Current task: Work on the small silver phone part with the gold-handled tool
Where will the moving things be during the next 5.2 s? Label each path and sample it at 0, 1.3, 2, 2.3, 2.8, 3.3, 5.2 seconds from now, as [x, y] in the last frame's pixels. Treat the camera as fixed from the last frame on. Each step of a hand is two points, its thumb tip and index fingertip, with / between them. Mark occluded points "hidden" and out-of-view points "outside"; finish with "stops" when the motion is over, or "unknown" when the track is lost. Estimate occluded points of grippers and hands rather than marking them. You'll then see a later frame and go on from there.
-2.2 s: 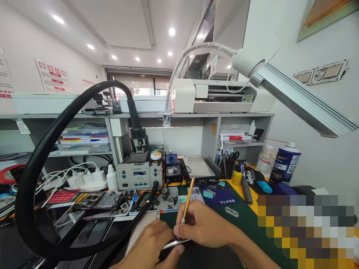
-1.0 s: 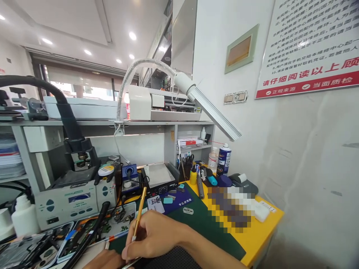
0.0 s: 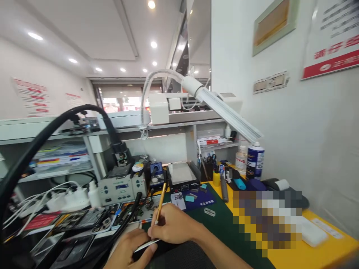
left hand: [155, 242]/[152, 253] [157, 247]/[148, 255] [157, 247]/[148, 254] [157, 247]/[150, 253] [158, 248]/[152, 253] [158, 250]/[153, 250] [160, 253]/[155, 248]
right hand: [148, 238]/[154, 237] [142, 225]/[151, 233] [144, 224]/[155, 236] [142, 226]/[154, 237] [141, 227]/[155, 238] [142, 223]/[157, 233] [138, 226]/[149, 238]

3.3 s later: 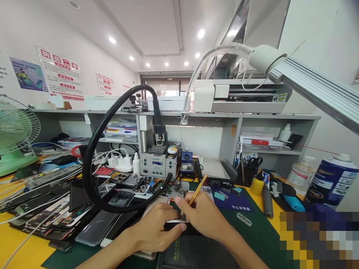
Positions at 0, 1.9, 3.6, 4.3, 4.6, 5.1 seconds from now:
right hand: [175, 199]/[189, 214] [172, 199]/[180, 215] [174, 202]/[181, 213] [179, 202]/[186, 210] [179, 203]/[186, 212] [177, 203]/[185, 213]

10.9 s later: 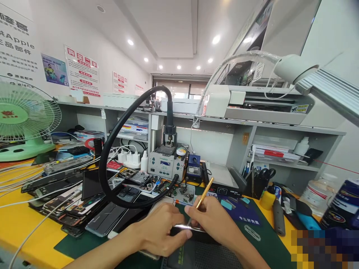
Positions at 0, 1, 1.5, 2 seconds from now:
gold-handled precision knife: [201, 200] [203, 194] [200, 192] [201, 198]
right hand: [185, 208]/[194, 217] [187, 209]/[193, 212] [186, 206]/[197, 208] [191, 185]/[192, 208]

